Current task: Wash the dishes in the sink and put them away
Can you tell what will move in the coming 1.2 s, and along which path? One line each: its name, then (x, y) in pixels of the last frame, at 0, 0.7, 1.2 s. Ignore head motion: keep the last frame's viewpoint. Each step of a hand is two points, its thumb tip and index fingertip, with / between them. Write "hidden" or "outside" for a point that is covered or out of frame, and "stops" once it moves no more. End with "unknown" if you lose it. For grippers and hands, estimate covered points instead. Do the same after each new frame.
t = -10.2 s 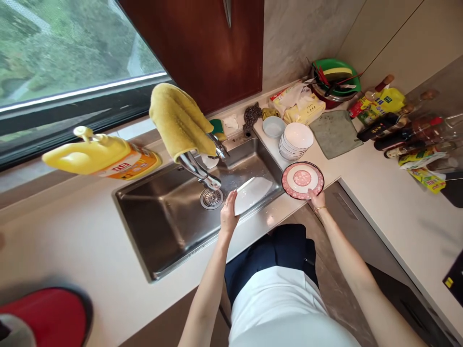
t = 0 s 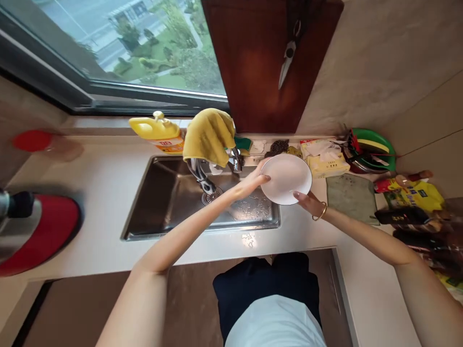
stack of white bowls: (286, 179) (337, 218) (346, 216)
left hand: (269, 176)/(272, 158) (309, 216)/(308, 206) (308, 204)/(309, 205)
right hand: (294, 194)/(286, 178) (334, 227)/(320, 216) (346, 227)/(321, 217)

